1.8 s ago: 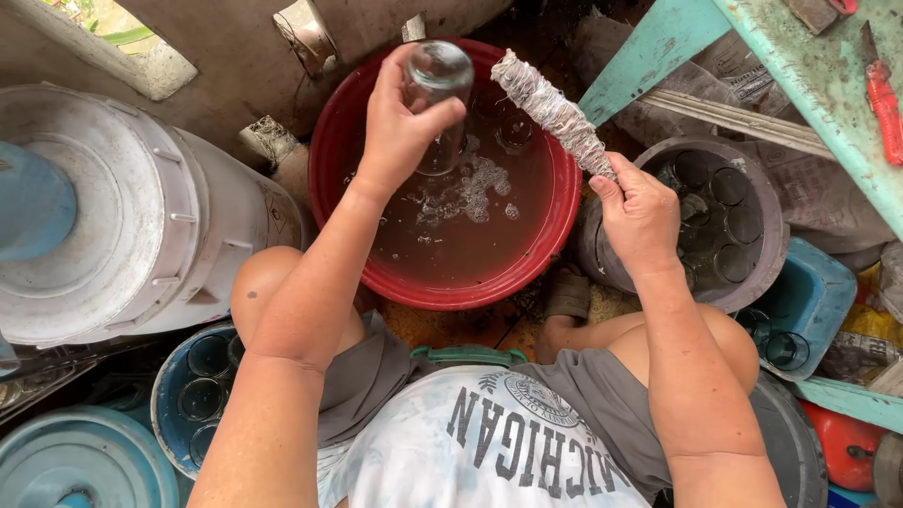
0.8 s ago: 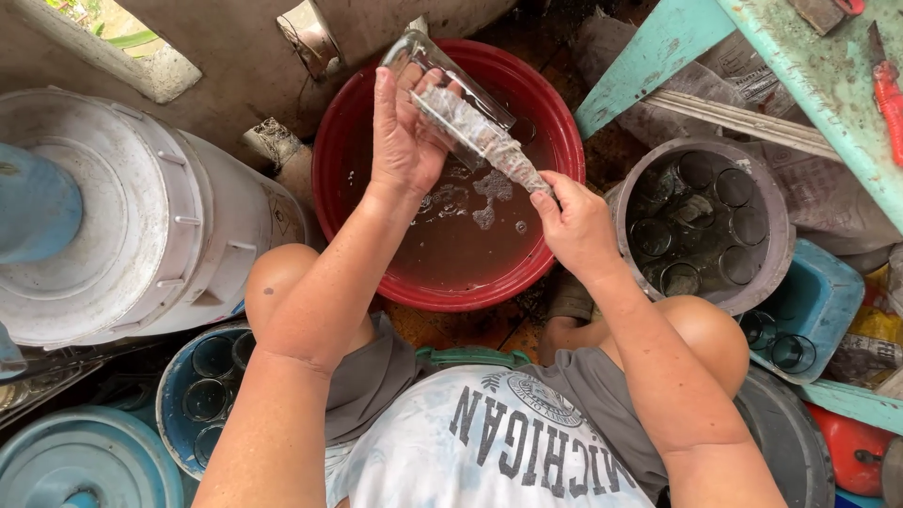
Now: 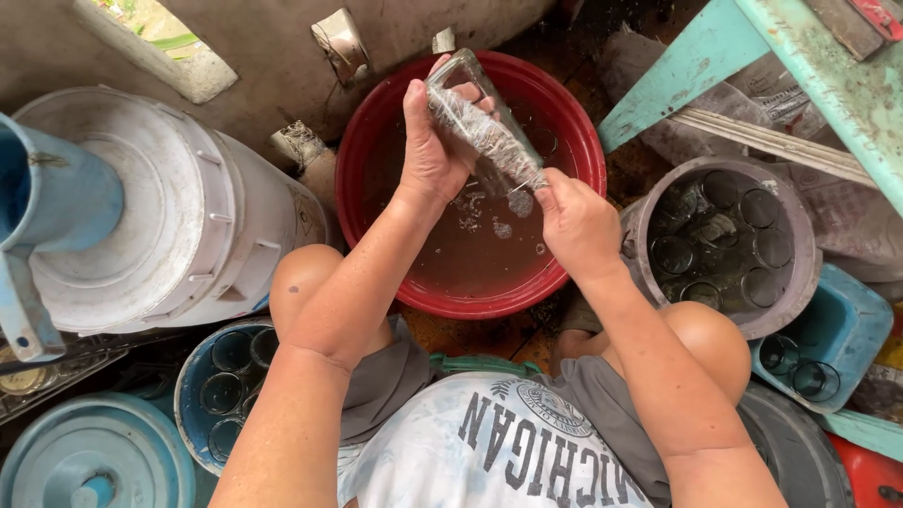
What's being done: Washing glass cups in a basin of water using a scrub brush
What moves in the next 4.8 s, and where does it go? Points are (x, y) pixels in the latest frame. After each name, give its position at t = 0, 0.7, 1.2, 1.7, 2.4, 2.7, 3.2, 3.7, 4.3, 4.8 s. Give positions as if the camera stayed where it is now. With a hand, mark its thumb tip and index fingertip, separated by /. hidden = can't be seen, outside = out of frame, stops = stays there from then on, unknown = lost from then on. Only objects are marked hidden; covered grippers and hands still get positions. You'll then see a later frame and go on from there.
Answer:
clear drinking glass: (484, 121) (481, 127) (486, 129) (478, 130) (479, 126) (448, 110) (440, 108) (440, 111) (461, 120) (452, 108)
cloth-wrapped scrub brush: (488, 138) (493, 142) (499, 140) (489, 147) (492, 146) (471, 151) (470, 151) (465, 152) (479, 139) (482, 131)
left hand: (417, 81)/(470, 97) (405, 87)/(472, 96) (418, 88)/(447, 73) (412, 86)/(461, 86) (417, 102)/(462, 102) (383, 86)/(434, 76) (363, 92)/(432, 82) (362, 91)/(431, 77) (387, 97)/(444, 85) (390, 84)/(432, 76)
right hand: (540, 189)/(543, 184) (534, 191)/(543, 184) (546, 193)/(550, 185) (528, 198)/(523, 186) (531, 190)/(537, 181) (519, 204)/(510, 197) (515, 205)/(508, 192) (508, 211)/(498, 204) (532, 187)/(539, 178) (535, 181)/(547, 164)

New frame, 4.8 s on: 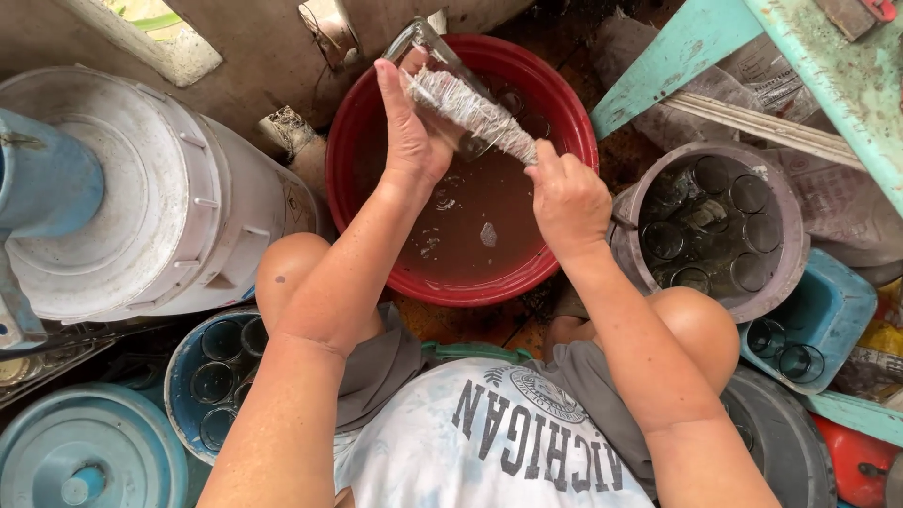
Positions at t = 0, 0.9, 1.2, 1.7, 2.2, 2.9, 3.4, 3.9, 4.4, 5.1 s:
clear drinking glass: (446, 90) (433, 87) (382, 64) (400, 100) (425, 137) (434, 184) (446, 199) (453, 214) (471, 152) (478, 136)
cloth-wrapped scrub brush: (477, 116) (457, 139) (485, 146) (674, 193) (662, 207) (665, 221) stops
left hand: (382, 64)/(425, 57) (349, 70)/(422, 60) (291, 59)/(353, 48) (311, 75)/(373, 79) (363, 98)/(397, 95) (443, 170)/(420, 162) (462, 206)/(433, 197) (468, 228)/(447, 206) (485, 152)/(451, 126) (472, 137)/(454, 96)
right hand: (530, 166)/(542, 149) (502, 197)/(484, 202) (542, 191)/(540, 196) (711, 234)/(711, 232) (685, 253)/(710, 232) (553, 257)/(553, 232) (555, 264)/(559, 240) (548, 264)/(552, 245) (539, 252)/(548, 242) (499, 197)/(493, 174)

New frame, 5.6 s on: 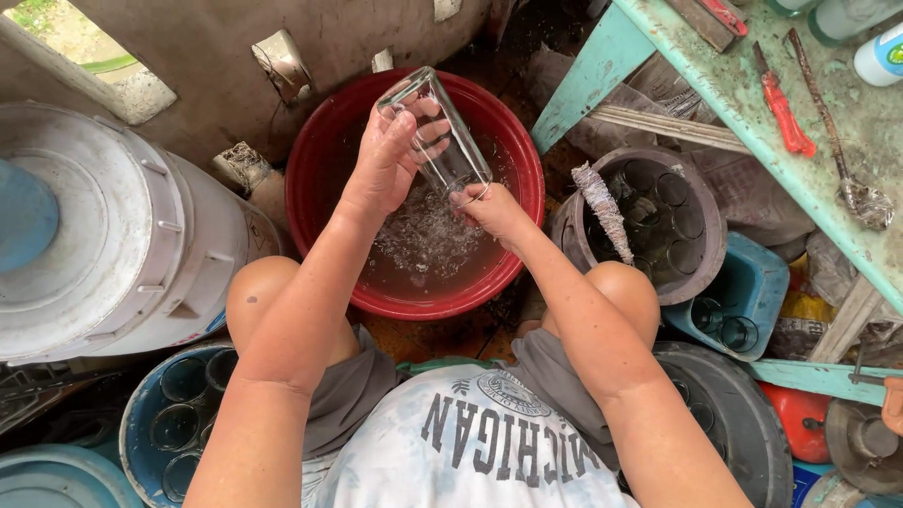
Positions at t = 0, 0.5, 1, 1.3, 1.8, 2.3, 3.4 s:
clear drinking glass: (436, 135) (441, 141) (437, 139) (447, 134) (475, 160) (490, 176) (840, 448)
left hand: (408, 117)/(413, 90) (412, 120)/(417, 102) (432, 135)/(413, 97) (470, 172)/(435, 109) (482, 197)/(467, 134) (480, 205)/(491, 149) unknown
right hand: (449, 195)/(461, 212) (437, 190)/(449, 222) (470, 167)/(476, 196) (498, 160)/(486, 145) (497, 179)/(498, 131) (468, 191)/(488, 146) (795, 428)/(853, 419)

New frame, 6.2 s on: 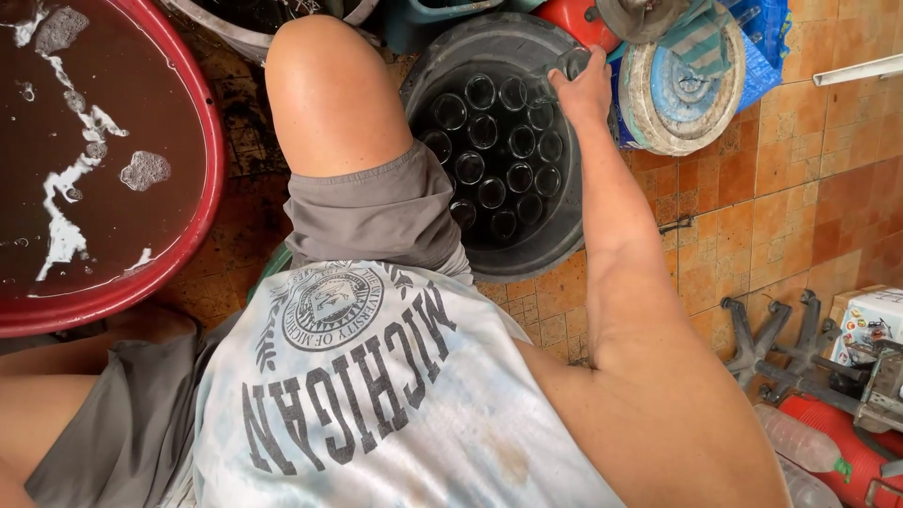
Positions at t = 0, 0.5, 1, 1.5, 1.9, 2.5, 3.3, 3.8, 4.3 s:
clear drinking glass: (573, 68) (569, 51) (580, 42) (575, 53) stops
right hand: (553, 70)/(592, 46) (557, 45)/(591, 29) (564, 44)/(550, 35) outside (71, 114)/(70, 90) (106, 150)/(77, 118) (115, 137)/(113, 112) (85, 150)/outside (52, 195)/(7, 129)

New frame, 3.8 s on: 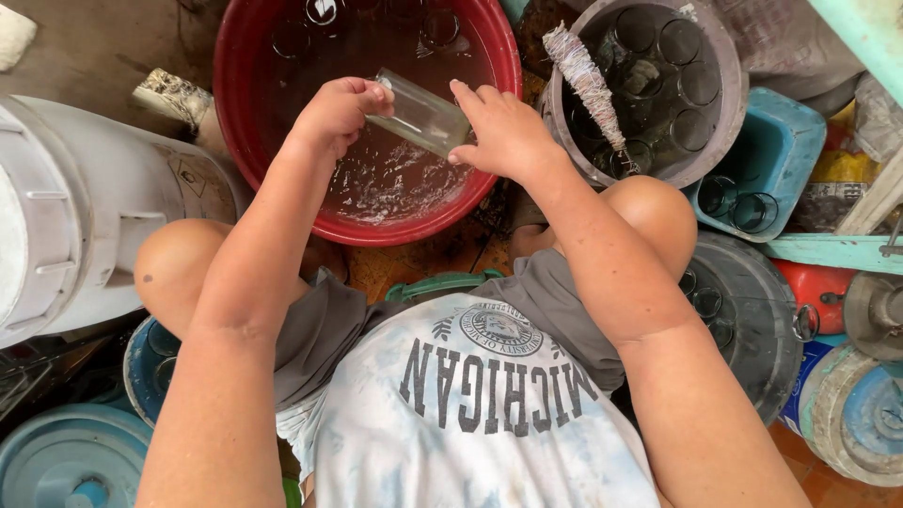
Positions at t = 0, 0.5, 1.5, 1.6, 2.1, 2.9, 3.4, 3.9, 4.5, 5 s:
clear drinking glass: (419, 116) (412, 137) (368, 86) (362, 85) (357, 84) (366, 57) (387, 66) (392, 73) stops
red-handled knife: hidden hidden outside outside outside outside (380, 55) hidden hidden hidden
left hand: (381, 91)/(389, 98) (381, 95)/(389, 100) (370, 62)/(372, 78) (362, 69)/(366, 75) (339, 67)/(362, 68) (338, 45)/(367, 38) (353, 43)/(384, 32) (365, 54)/(388, 44) (362, 54)/(384, 34) (376, 61)/(394, 48)
right hand: (451, 160)/(453, 81) (423, 175)/(424, 122) (486, 39)/(476, 15) outside outside (440, 63)/(412, 38) (433, 86)/(391, 67) (447, 59)/(427, 55) (464, 49)/(436, 24) (442, 69)/(428, 77)

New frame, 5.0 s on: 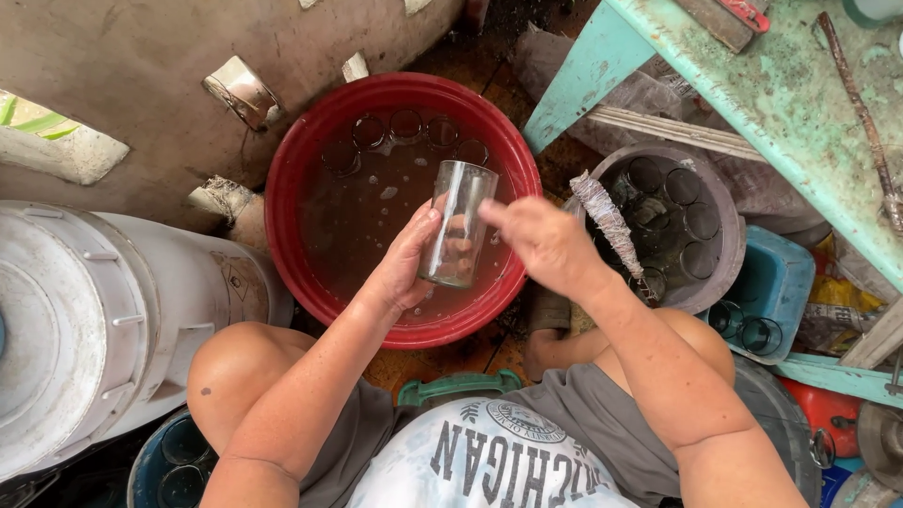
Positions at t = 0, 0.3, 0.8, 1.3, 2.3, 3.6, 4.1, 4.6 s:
left hand: (438, 211)/(448, 193) (434, 207)/(452, 190) (428, 210)/(458, 210) (436, 212)/(456, 203) (444, 212)/(453, 197) (445, 215)/(458, 195) (447, 217)/(460, 200) (451, 221)/(463, 201)
right hand: (502, 228)/(488, 233) (505, 231)/(490, 237) (513, 224)/(482, 209) (520, 208)/(501, 191) (509, 234)/(479, 216) (523, 213)/(501, 192) (502, 247)/(474, 236) (524, 215)/(500, 193)

